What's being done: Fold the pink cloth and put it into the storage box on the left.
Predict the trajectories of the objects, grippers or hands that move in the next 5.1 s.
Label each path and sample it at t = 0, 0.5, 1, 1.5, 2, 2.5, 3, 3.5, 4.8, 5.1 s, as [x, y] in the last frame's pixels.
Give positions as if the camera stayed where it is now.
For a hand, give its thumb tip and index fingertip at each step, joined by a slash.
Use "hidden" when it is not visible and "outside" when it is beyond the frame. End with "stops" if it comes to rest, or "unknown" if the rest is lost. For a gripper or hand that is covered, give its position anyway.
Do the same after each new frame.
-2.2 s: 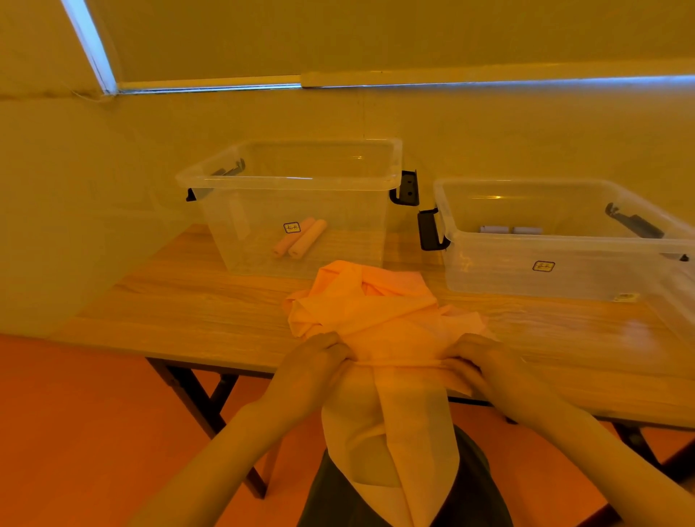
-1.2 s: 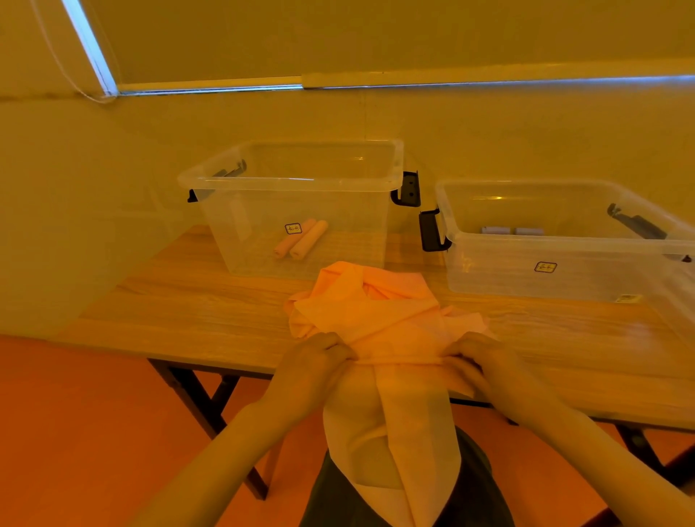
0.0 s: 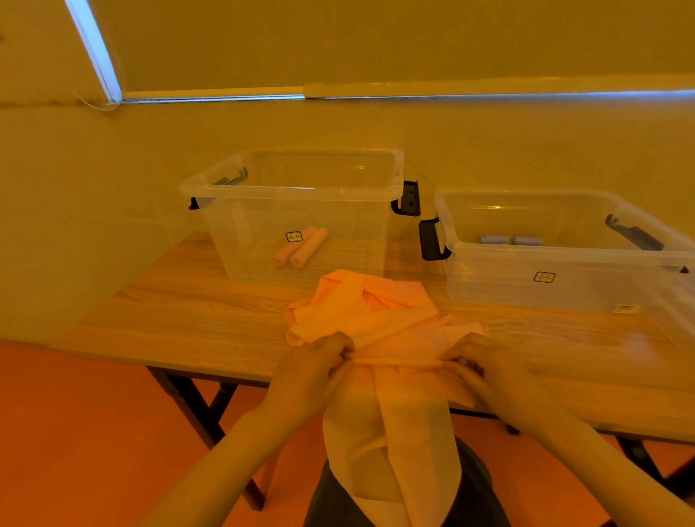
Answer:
pink cloth strip: [393, 344] [389, 277] [377, 322] [386, 350] stops
left hand: [352, 358]/[353, 347] [342, 243]/[344, 235] [335, 345]/[337, 327] [346, 382]/[352, 370] [351, 377]/[354, 372] [349, 373]/[358, 366] [350, 365]/[355, 362] [352, 361]/[355, 359] [356, 366]/[361, 361] [352, 363]/[351, 360]
right hand: [443, 363]/[434, 358] [438, 242]/[431, 239] [422, 345]/[412, 340] [434, 381]/[426, 376] [435, 384]/[429, 377] [434, 383]/[425, 374] [437, 379]/[431, 371] [435, 369]/[431, 366] stops

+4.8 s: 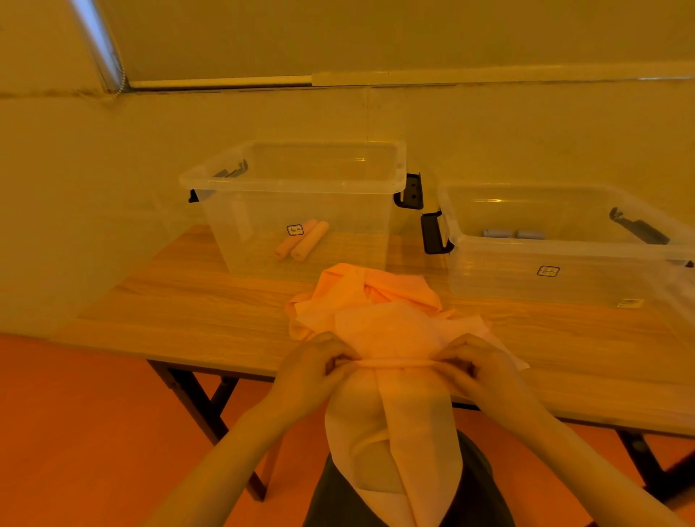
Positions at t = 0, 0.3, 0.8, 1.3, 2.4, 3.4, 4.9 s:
left hand: [358, 359]/[362, 354] [353, 356]/[353, 353] [354, 351]/[357, 350] [356, 358]/[357, 352] [352, 356]/[353, 352] [351, 350]/[349, 347] [349, 341]/[352, 335]
right hand: [435, 366]/[429, 360] [433, 364]/[433, 358] [433, 357]/[426, 351] [432, 367]/[427, 356] [435, 359]/[431, 351] [431, 374]/[427, 357] [436, 339]/[429, 326]

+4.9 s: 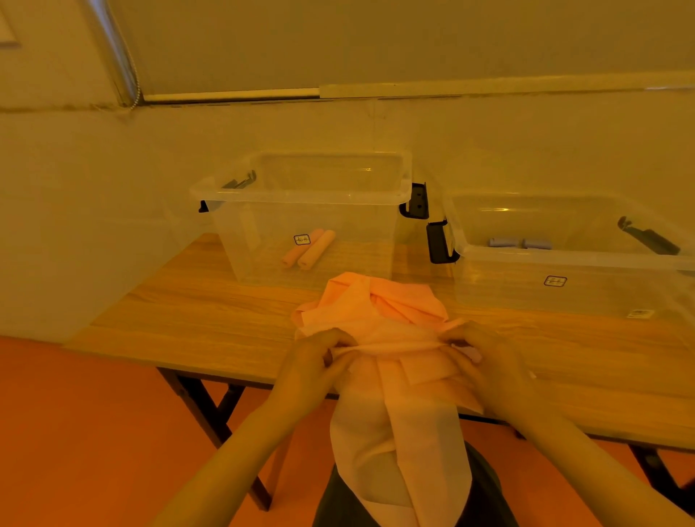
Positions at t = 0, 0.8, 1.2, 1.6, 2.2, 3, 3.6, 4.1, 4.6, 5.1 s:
pink cloth strip: [393, 339] [368, 192] [383, 117] [389, 173] [364, 188] [375, 195] [386, 203] [389, 206] [395, 205] [397, 207]
left hand: [355, 351]/[359, 346] [352, 133]/[350, 114] [353, 3]/outside [363, 82]/[362, 66] [342, 110]/[338, 94] [338, 120]/[339, 102] [347, 116]/[347, 106] [355, 120]/[356, 109] [355, 121]/[358, 112] [361, 130]/[364, 113]
right hand: [442, 350]/[435, 337] [442, 139]/[453, 123] outside [456, 68]/[458, 56] [422, 108]/[427, 90] [428, 108]/[429, 95] [435, 121]/[435, 104] [435, 131]/[437, 114] [441, 125]/[442, 106] [441, 123]/[443, 108]

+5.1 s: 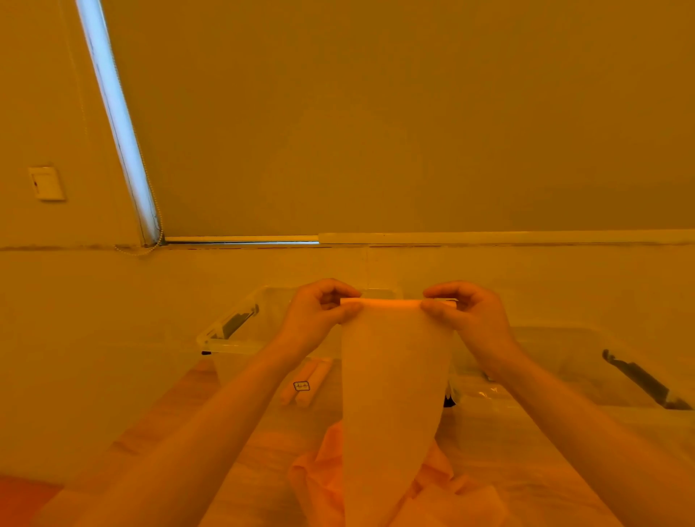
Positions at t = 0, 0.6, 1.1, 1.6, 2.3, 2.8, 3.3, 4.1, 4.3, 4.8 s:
pink cloth strip: [393, 378] [388, 380] [386, 381] [381, 383] [385, 388] [385, 389] [386, 395] [393, 396] stops
left hand: [357, 305]/[359, 294] [363, 305]/[364, 294] [368, 311]/[370, 303] [372, 313]/[373, 304] [376, 319]/[375, 313] [376, 319]/[375, 312] [372, 320]/[371, 311] [374, 324]/[372, 310] [375, 318]/[370, 309] [374, 317]/[371, 308]
right hand: [426, 303]/[427, 291] [421, 311]/[423, 301] [417, 316]/[418, 307] [411, 324]/[414, 311] [405, 324]/[410, 313] [407, 327]/[409, 315] [405, 329]/[405, 314] [414, 321]/[413, 315] [409, 326]/[409, 313] [416, 320]/[416, 307]

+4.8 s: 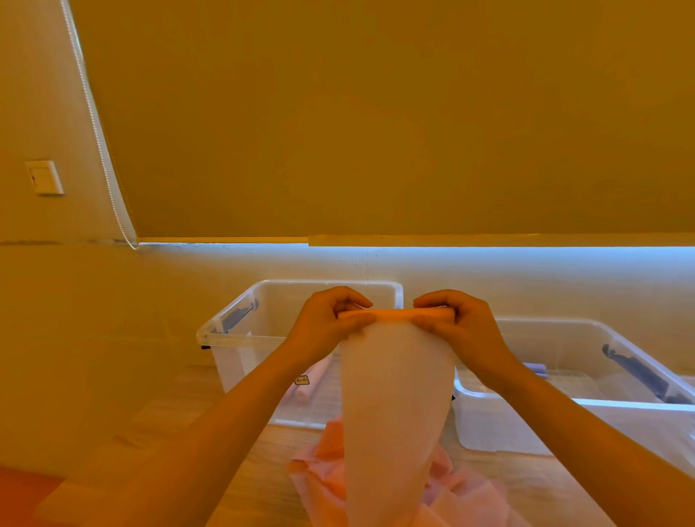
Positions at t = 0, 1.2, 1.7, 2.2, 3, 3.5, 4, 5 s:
pink cloth strip: [396, 389] [398, 391] [401, 393] [404, 394] [407, 395] [409, 397] [406, 397] [414, 398]
right hand: [416, 314]/[416, 301] [423, 309]/[426, 303] [427, 316]/[428, 302] [430, 319]/[432, 304] [432, 311]/[435, 304] [430, 323]/[435, 304] [430, 323]/[434, 303] [438, 314]/[440, 303]

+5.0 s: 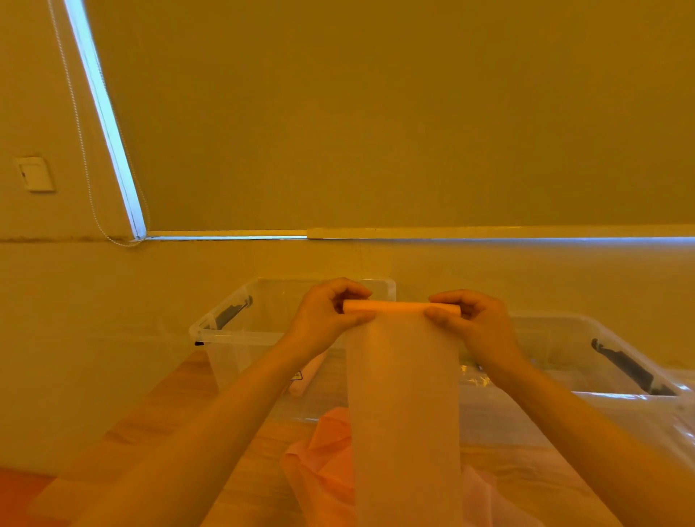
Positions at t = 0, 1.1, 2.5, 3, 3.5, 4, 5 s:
pink cloth strip: [404, 391] [408, 391] [415, 392] [418, 394] [413, 395] stops
right hand: [428, 309]/[430, 298] [428, 309]/[430, 305] [432, 309]/[438, 304] [437, 309]/[441, 305] [436, 313]/[440, 303] [437, 315]/[441, 302] [443, 320]/[445, 301]

